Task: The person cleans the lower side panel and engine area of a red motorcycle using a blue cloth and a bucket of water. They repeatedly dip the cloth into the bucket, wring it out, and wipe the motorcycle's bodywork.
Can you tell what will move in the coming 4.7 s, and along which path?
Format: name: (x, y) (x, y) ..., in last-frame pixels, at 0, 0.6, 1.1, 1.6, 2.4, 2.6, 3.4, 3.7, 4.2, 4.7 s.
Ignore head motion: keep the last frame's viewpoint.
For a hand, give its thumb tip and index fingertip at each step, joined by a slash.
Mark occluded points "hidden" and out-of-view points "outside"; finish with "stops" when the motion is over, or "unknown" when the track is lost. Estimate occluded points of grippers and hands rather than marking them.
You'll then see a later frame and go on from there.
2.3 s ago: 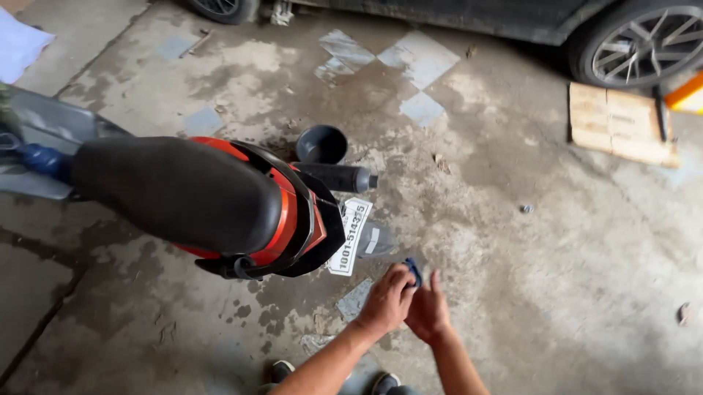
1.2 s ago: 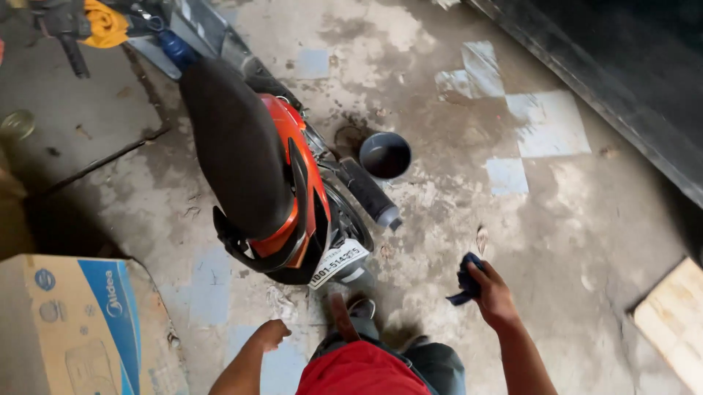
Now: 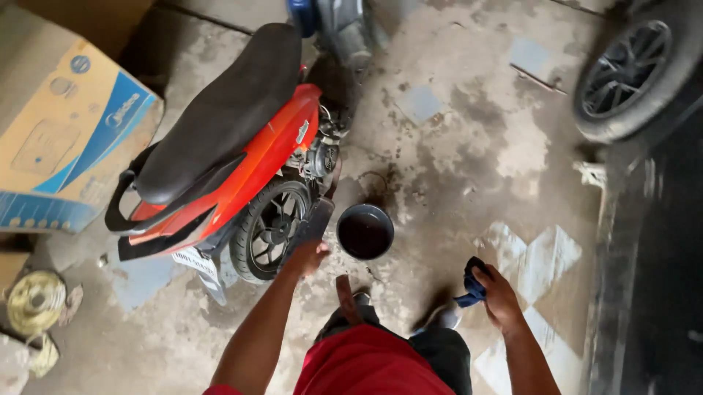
blue cloth: (473, 282) (532, 150) (486, 79) (420, 144) (374, 202) (381, 201) (384, 158) (377, 157) hidden hidden
black plastic bucket: (365, 232) (365, 232) (365, 232) (365, 232) (367, 230) (366, 232) (380, 158) (375, 158) (375, 159) (374, 152)
left hand: (329, 252)/(325, 247) (431, 350)/(425, 359) (431, 191)/(424, 196) (441, 146)/(437, 152) (388, 230)/(384, 242) (386, 233)/(384, 240) (385, 175)/(378, 177) (377, 175)/(369, 177) (370, 178)/(362, 182) (367, 171)/(360, 174)
right hand: (474, 269)/(470, 271) (521, 143)/(521, 146) (477, 79)/(475, 80) (419, 148)/(409, 151) (378, 204)/(368, 207) (382, 201)/(373, 205) (389, 155)/(382, 158) (381, 154)/(375, 157) (376, 162)/(378, 162) (377, 154)/(377, 153)

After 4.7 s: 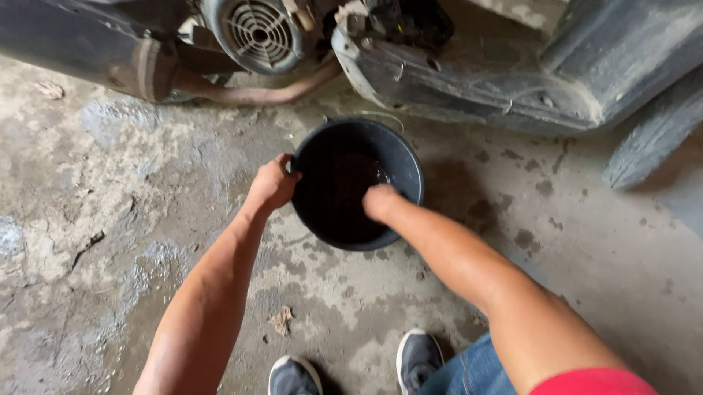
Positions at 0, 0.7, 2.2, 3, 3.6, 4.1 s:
blue cloth: hidden hidden hidden (449, 55) (377, 46) (409, 63)
left hand: (300, 172)/(295, 161) (258, 213)/(250, 211) (255, 208)/(248, 200) (257, 211)/(249, 209) (254, 217)/(243, 220) (253, 208)/(246, 204)
right hand: (370, 205)/(374, 207) (371, 180)/(381, 179) (376, 226)/(380, 227) (440, 62)/(444, 46) (378, 51)/(373, 35) (427, 61)/(410, 51)

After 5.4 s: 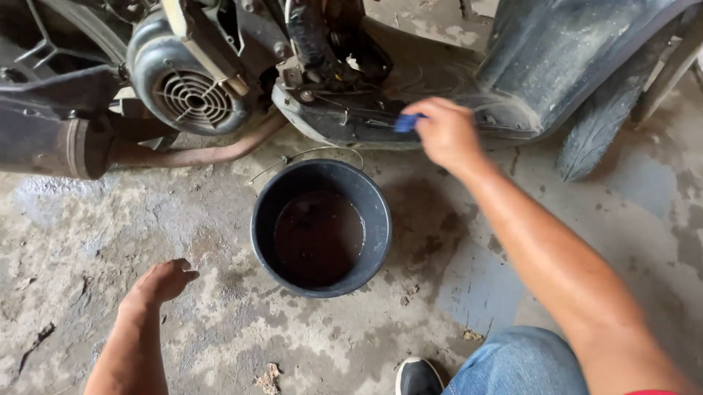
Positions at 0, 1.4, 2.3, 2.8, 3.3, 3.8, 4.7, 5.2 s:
blue cloth: (408, 122) (444, 94) (393, 61) (389, 94) (418, 77) (389, 89) hidden hidden
black plastic bucket: (321, 227) (332, 227) (380, 213) stops
left hand: (197, 272)/(188, 264) (277, 230)/(269, 231) (384, 276)/(371, 230) (428, 260)/(402, 253) (448, 256)/(420, 254) (446, 250)/(419, 248) (434, 237)/(412, 237) (441, 246)/(403, 243)
right hand: (423, 121)/(406, 112) (451, 95)/(435, 89) (404, 73)/(397, 67) (403, 92)/(398, 92) (419, 84)/(415, 80) (406, 89)/(400, 84) (389, 236)/(384, 240) (384, 207)/(388, 214)

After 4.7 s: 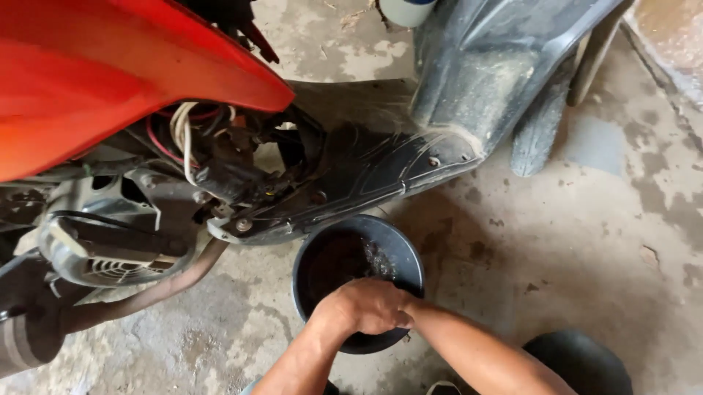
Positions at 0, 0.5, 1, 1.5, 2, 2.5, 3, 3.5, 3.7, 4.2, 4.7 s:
blue cloth: hidden hidden (376, 250) (367, 264) (389, 253) (398, 224) (402, 202) (408, 152) (369, 157) (427, 124) (403, 143)
left hand: (413, 322)/(393, 318) (421, 332)/(386, 332) (446, 372)/(415, 367) (424, 340)/(392, 342) (394, 272)/(371, 261) (377, 232)/(384, 233) (417, 243)/(416, 241) (418, 268)/(411, 264) (408, 281)/(403, 268) (411, 291)/(403, 278) (410, 294)/(398, 283)
right hand: (377, 278)/(374, 280) (362, 273)/(367, 279) (361, 257)/(370, 251) (353, 265)/(367, 280) (388, 229)/(370, 243) (416, 211)/(409, 205) (417, 198)/(409, 190) (418, 161)/(411, 161) (389, 161)/(389, 168) (433, 140)/(419, 133) (412, 148)/(400, 142)

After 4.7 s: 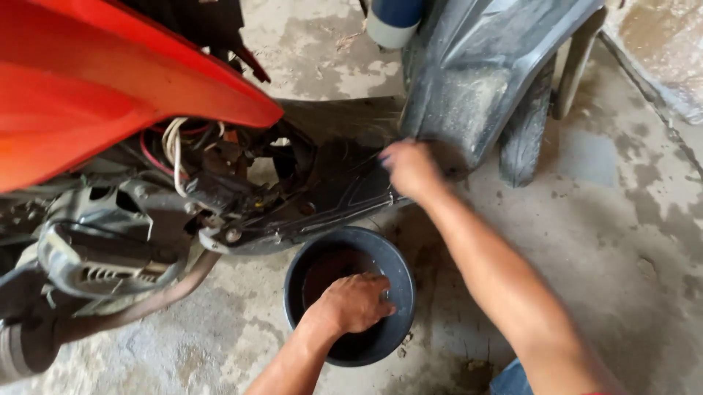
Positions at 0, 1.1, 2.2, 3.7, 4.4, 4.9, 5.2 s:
blue cloth: (384, 161) hidden (407, 184) (430, 163) (399, 148) (410, 146) (416, 145)
left hand: (393, 309)/(382, 299) (383, 309)/(380, 296) (383, 305)/(377, 289) (376, 305)/(369, 289) (371, 308)/(366, 294) (348, 310)/(344, 289) (357, 315)/(351, 304)
right hand: (393, 167)/(382, 161) (443, 160)/(439, 164) (414, 195)/(410, 187) (434, 178)/(429, 174) (410, 153)/(403, 150) (442, 152)/(440, 159) (448, 156)/(446, 161)

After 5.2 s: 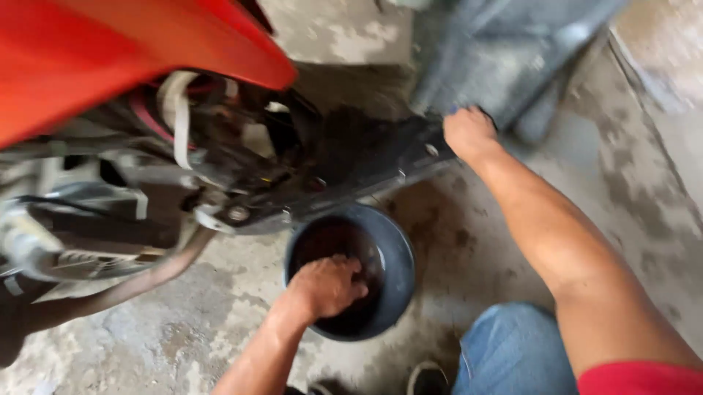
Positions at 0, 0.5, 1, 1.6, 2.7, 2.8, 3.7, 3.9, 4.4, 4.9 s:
blue cloth: (423, 117) (433, 116) hidden hidden hidden hidden hidden hidden (394, 124) (384, 125)
left hand: (364, 290)/(354, 279) (368, 297)/(361, 279) (367, 293)/(360, 272) (370, 287)/(363, 268) (372, 301)/(362, 283) (368, 302)/(358, 282) (370, 292)/(362, 277) (369, 294)/(359, 282) (367, 288)/(358, 270) (379, 292)/(370, 278)
right hand: (455, 131)/(452, 136) (442, 128)/(436, 128) (450, 133)/(444, 137) (460, 140)/(451, 132) (322, 108)/(316, 102) (320, 119)/(314, 114) (336, 117)/(330, 113) (337, 123)/(319, 115) (407, 132)/(388, 120) (393, 129)/(379, 125)

